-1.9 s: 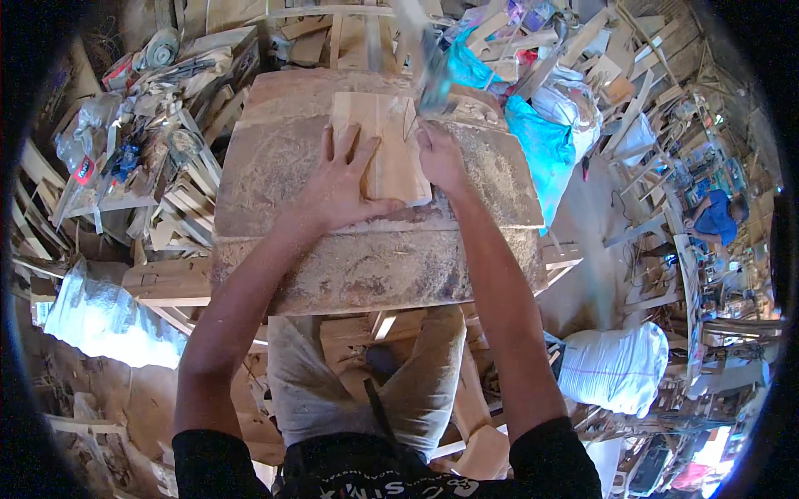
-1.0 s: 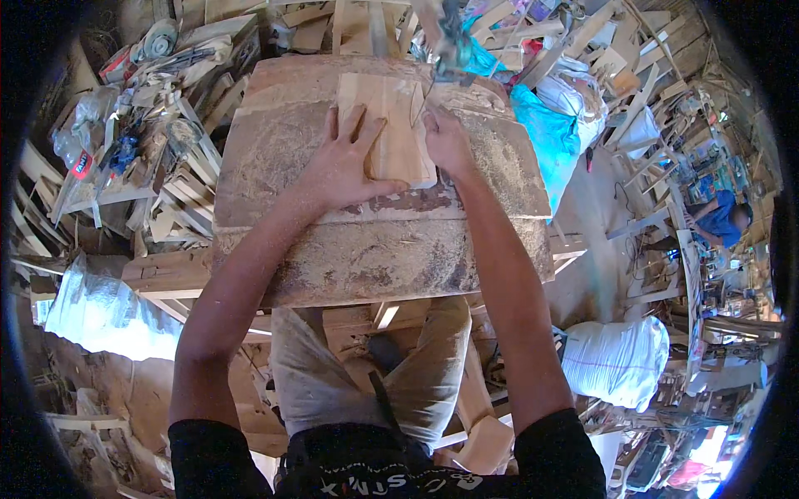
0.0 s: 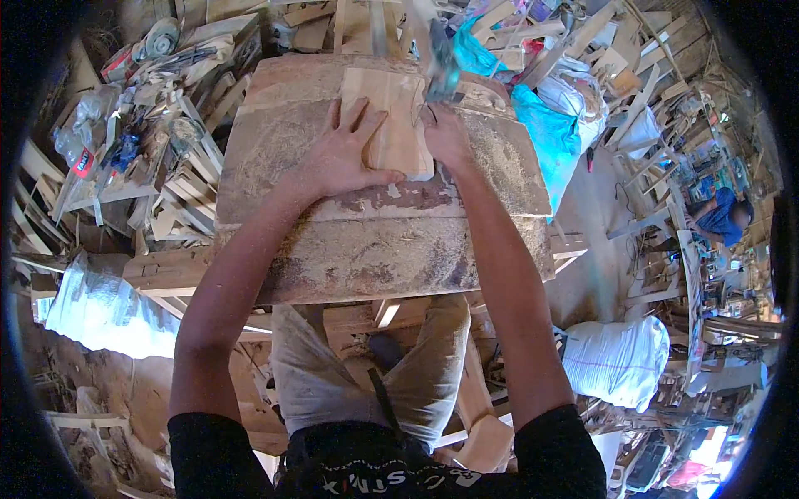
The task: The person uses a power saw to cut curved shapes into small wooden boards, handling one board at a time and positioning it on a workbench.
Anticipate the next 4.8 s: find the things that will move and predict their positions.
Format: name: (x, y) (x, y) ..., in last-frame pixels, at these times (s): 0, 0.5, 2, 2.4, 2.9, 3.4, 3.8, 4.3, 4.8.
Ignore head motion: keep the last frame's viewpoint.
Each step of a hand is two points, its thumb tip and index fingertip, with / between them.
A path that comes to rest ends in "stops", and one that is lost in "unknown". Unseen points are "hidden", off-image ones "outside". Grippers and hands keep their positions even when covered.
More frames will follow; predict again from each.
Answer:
light wooden board with curved sides: (387, 122) (386, 119) (386, 112) (384, 111) (386, 109) (383, 108) stops
right hand: (422, 109)/(427, 98) (418, 108)/(424, 102) (414, 98)/(427, 100) (408, 97)/(426, 90) (407, 95)/(427, 89) (407, 96)/(422, 106) (407, 91)/(427, 90) stops

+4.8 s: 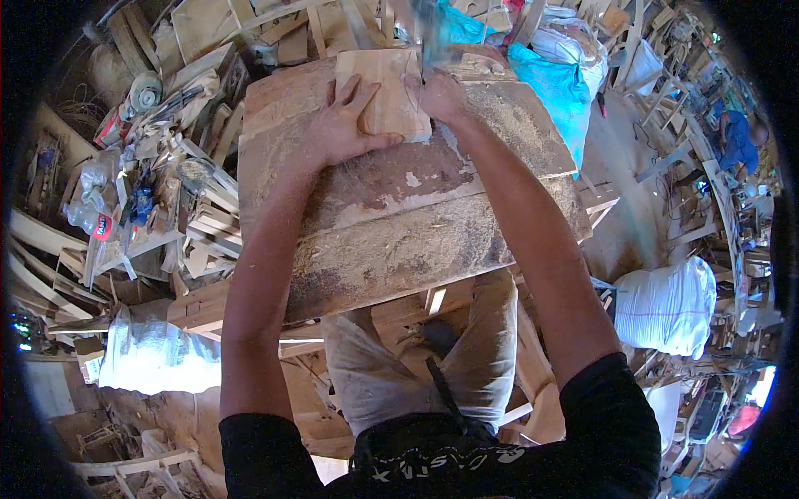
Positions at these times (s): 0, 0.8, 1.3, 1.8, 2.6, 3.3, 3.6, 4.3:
left hand: (395, 144)/(373, 85) (392, 139)/(373, 82) (389, 138)/(368, 81) (397, 136)/(385, 81) (392, 136)/(388, 86) (389, 132)/(384, 85) stops
right hand: (397, 76)/(418, 74) (401, 75)/(405, 60) (398, 77)/(403, 71) (402, 71)/(409, 57) (408, 80)/(415, 68) (404, 79)/(413, 84) (402, 75)/(405, 60) (403, 76)/(402, 65)

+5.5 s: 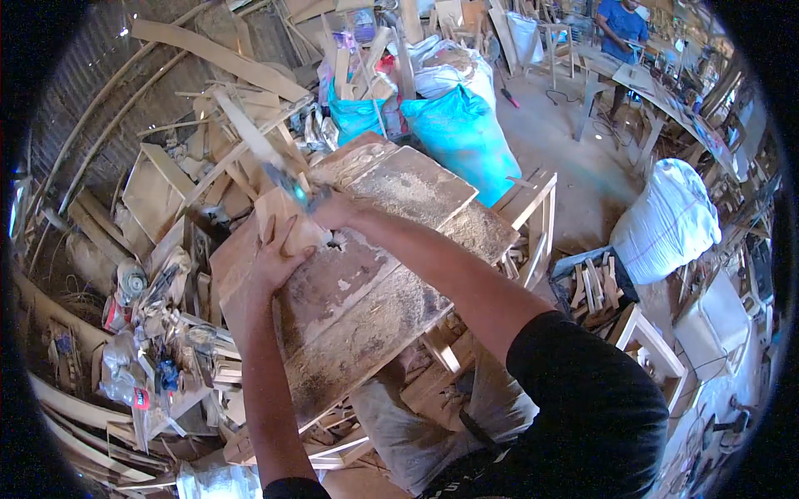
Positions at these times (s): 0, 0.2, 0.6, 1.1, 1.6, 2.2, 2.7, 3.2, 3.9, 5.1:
light wooden board with curved sides: (290, 222) (290, 217) (289, 215) (283, 239) (296, 249) (279, 314) (363, 329) (425, 248) (391, 317) (383, 278)
narrow curved wood offcut: hidden hidden hidden (336, 205) (397, 168) hidden hidden hidden hidden hidden
left hand: (312, 253)/(293, 217) (311, 252)/(293, 216) (314, 246)/(294, 213) (303, 271)/(286, 245) (279, 223)/(277, 212) (258, 312)/(243, 302) (337, 335)/(321, 333) (305, 352)/(295, 344) (289, 317)/(282, 306) (309, 223)/(290, 222)
right hand: (306, 207)/(304, 197) (303, 212)/(302, 200) (307, 204)/(304, 197) (331, 186)/(335, 171) (408, 184)/(407, 169) (535, 317)/(544, 307) (444, 371)/(438, 367) (470, 309)/(476, 272) (435, 383)/(415, 319) (402, 346)/(381, 280)

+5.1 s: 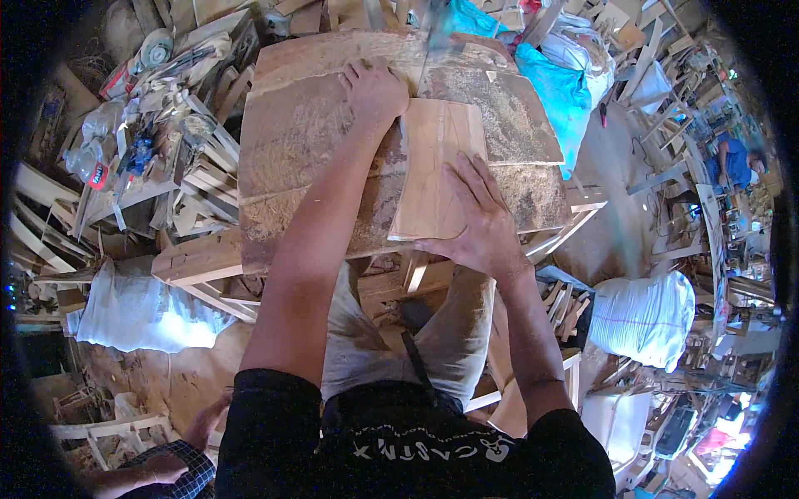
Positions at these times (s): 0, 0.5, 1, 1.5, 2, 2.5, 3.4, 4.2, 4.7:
light wooden board with curved sides: (441, 168) (442, 160) (446, 156) (449, 153) (449, 150) (449, 148) (450, 149) (447, 141) (445, 138)
left hand: (394, 74)/(374, 61) (394, 71)/(376, 58) (397, 72)/(378, 57) (400, 72)/(383, 56) (400, 70)/(384, 54) (400, 67)/(386, 53) (398, 65)/(382, 48) stops
right hand: (425, 244)/(452, 169) (424, 236)/(452, 161) (435, 230)/(457, 155) (442, 229)/(460, 149) (440, 221)/(458, 149) (443, 221)/(458, 142) unknown

